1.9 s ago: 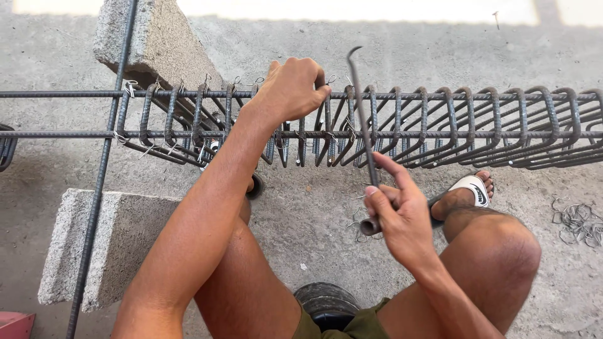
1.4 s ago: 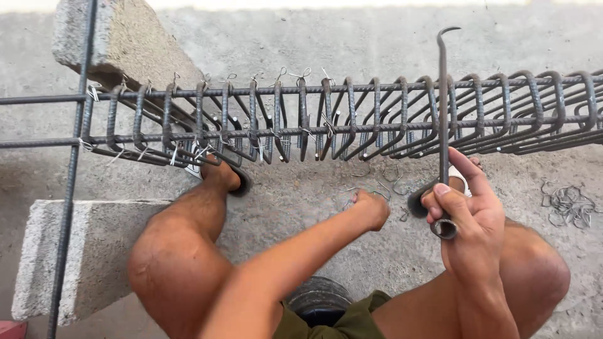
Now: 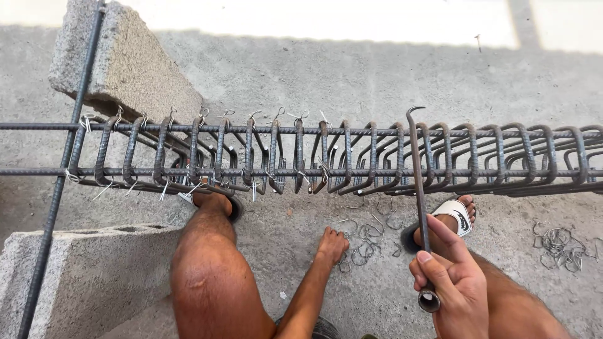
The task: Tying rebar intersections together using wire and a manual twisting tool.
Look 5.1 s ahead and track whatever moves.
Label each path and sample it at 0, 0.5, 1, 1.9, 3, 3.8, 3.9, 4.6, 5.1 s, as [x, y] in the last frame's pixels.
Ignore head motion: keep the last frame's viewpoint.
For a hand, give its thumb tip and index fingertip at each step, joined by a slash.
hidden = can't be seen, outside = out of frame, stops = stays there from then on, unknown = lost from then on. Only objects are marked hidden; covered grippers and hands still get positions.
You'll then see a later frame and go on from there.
metal T-handle tying hook: [421, 207] [419, 208] [420, 212] [431, 141] [414, 137] stops
piece of thin tie wire: hidden hidden hidden hidden [352, 177] [362, 186] [365, 190] [349, 208] [343, 211]
left hand: [336, 246]/[337, 246] [344, 256]/[347, 251] [337, 254]/[340, 249] [343, 250]/[337, 248] [363, 182]/[357, 185] [365, 185]/[362, 219] [365, 190]/[361, 223] [342, 201]/[327, 223] [337, 206]/[317, 226]
right hand: [424, 260]/[428, 222] [417, 261]/[421, 223] [417, 260]/[424, 220] [437, 174]/[440, 142] [359, 201]/[357, 177] [364, 194]/[359, 186] [362, 201]/[353, 188] [363, 208]/[368, 211] [353, 211]/[346, 237]

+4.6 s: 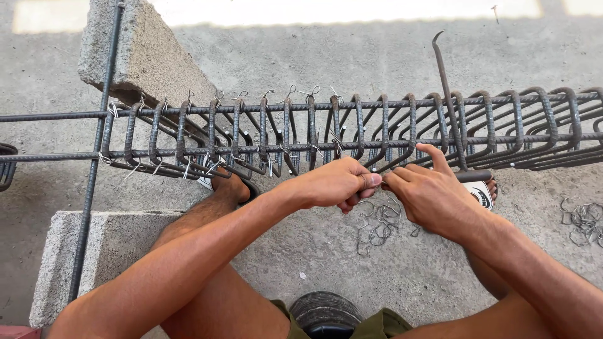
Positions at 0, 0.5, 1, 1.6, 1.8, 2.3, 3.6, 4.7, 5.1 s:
piece of thin tie wire: [381, 185] [377, 185] [377, 197] [377, 205] [376, 211] [374, 199] [380, 193] [388, 172] [390, 173]
left hand: [375, 178]/[361, 198] [371, 180]/[353, 200] [375, 193]/[355, 212] [362, 204]/[355, 214] [365, 215]/[355, 218] [353, 201]/[347, 211] [377, 201]/[365, 213] [385, 161]/[388, 188] [380, 167]/[379, 202]
right hand: [394, 185]/[399, 188] [387, 186]/[380, 212] [384, 198]/[384, 223] [383, 212]/[382, 227] [384, 218]/[386, 234] [383, 200]/[405, 221] [407, 202]/[384, 195] [410, 168]/[401, 163] [423, 181]/[408, 168]

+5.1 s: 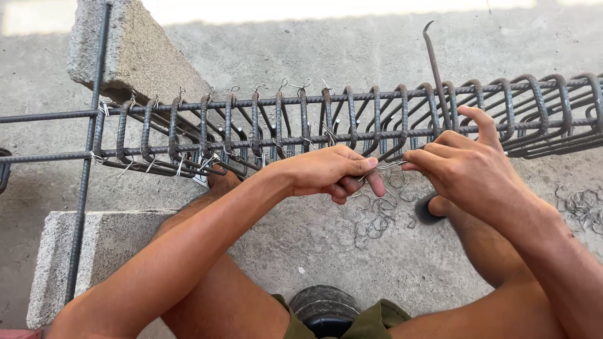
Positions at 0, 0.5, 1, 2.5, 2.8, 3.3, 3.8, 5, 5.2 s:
piece of thin tie wire: [388, 166] [386, 190] [384, 168] [382, 181] [385, 184] [378, 174] hidden [389, 142] [386, 132]
left hand: [378, 160]/[378, 195] [378, 192]/[351, 212] [382, 162]/[368, 177] [374, 171]/[367, 186] [376, 176]/[361, 191] [368, 168]/[364, 179] [372, 175]/[360, 193] [378, 135]/[379, 163] [363, 116]/[364, 140]
right hand: [421, 172]/[406, 160] [408, 186]/[398, 181] [397, 185]/[394, 176] [388, 196]/[385, 208] [403, 203]/[391, 215] [379, 184]/[371, 200] [373, 183]/[386, 220] [407, 139]/[412, 140] [410, 147]/[414, 147]

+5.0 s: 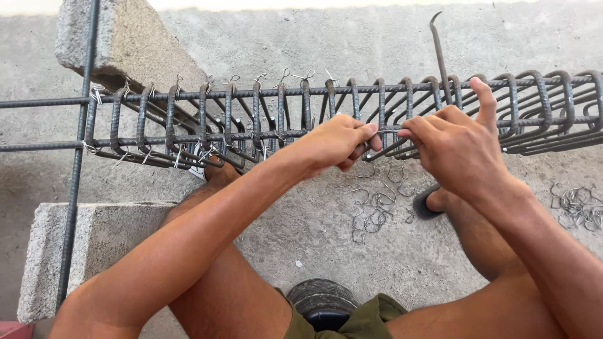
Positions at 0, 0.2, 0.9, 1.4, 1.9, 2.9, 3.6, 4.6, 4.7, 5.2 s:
piece of thin tie wire: [388, 132] [385, 121] [379, 122] [404, 131] [388, 130] [384, 103] [395, 91] [379, 98] stops
left hand: [377, 125]/[378, 154] [363, 105]/[363, 130] [373, 103]/[368, 136] [376, 105]/[371, 134] [384, 119]/[372, 154] [374, 95]/[375, 118] [398, 66]/[401, 93] [375, 58]/[388, 93] [372, 62]/[386, 97] [366, 59]/[381, 87]
right hand: [407, 129]/[411, 130] [410, 137]/[413, 138] [399, 137]/[395, 144] [462, 125]/[446, 110] [397, 138]/[404, 141] [402, 96]/[405, 105] [404, 107]/[398, 139] [384, 120]/[387, 153] [384, 124]/[388, 154] [391, 125]/[386, 127]

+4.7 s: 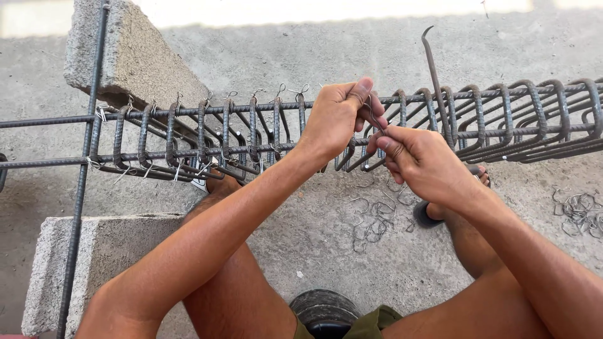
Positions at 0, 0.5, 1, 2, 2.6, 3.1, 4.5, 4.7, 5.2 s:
piece of thin tie wire: [374, 116] [373, 114] [371, 116] [365, 82] [370, 99] [367, 94] [376, 118] [365, 117] [357, 117]
left hand: [368, 79]/[381, 112] [362, 76]/[377, 102] [356, 76]/[371, 104] [331, 67]/[356, 77] [348, 73]/[368, 92] [343, 67]/[364, 84] [334, 70]/[326, 79] [339, 73]/[333, 79] [342, 88]/[336, 89]
right hand: [380, 137]/[385, 166] [388, 138]/[383, 139] [385, 136]/[395, 145] [412, 82]/[397, 85] [403, 119]/[393, 116] [393, 108]/[395, 111] [392, 126]/[395, 131] [376, 128]/[380, 126] [362, 120]/[369, 119]

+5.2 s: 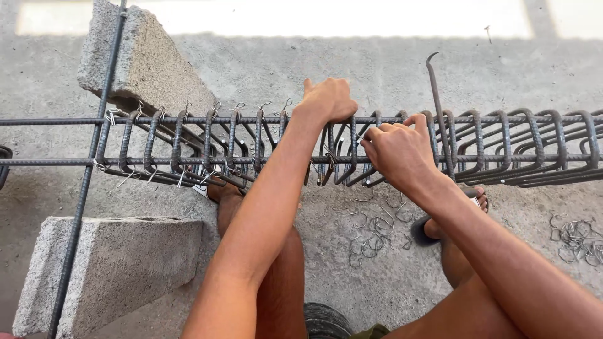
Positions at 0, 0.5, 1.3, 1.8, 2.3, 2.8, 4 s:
piece of thin tie wire: [360, 137] [359, 137] hidden hidden [343, 112] hidden hidden
left hand: [347, 107]/[340, 106] [341, 107]/[334, 109] [325, 100]/[323, 107] [332, 99]/[328, 103] [335, 92]/[330, 91] [339, 94]/[342, 100] [345, 85]/[344, 93]
right hand: [364, 141]/[372, 140] [367, 143]/[373, 141] [361, 142]/[364, 141] [361, 141]/[362, 141] [368, 129]/[362, 123] [369, 122]/[365, 118] [389, 103]/[361, 94]

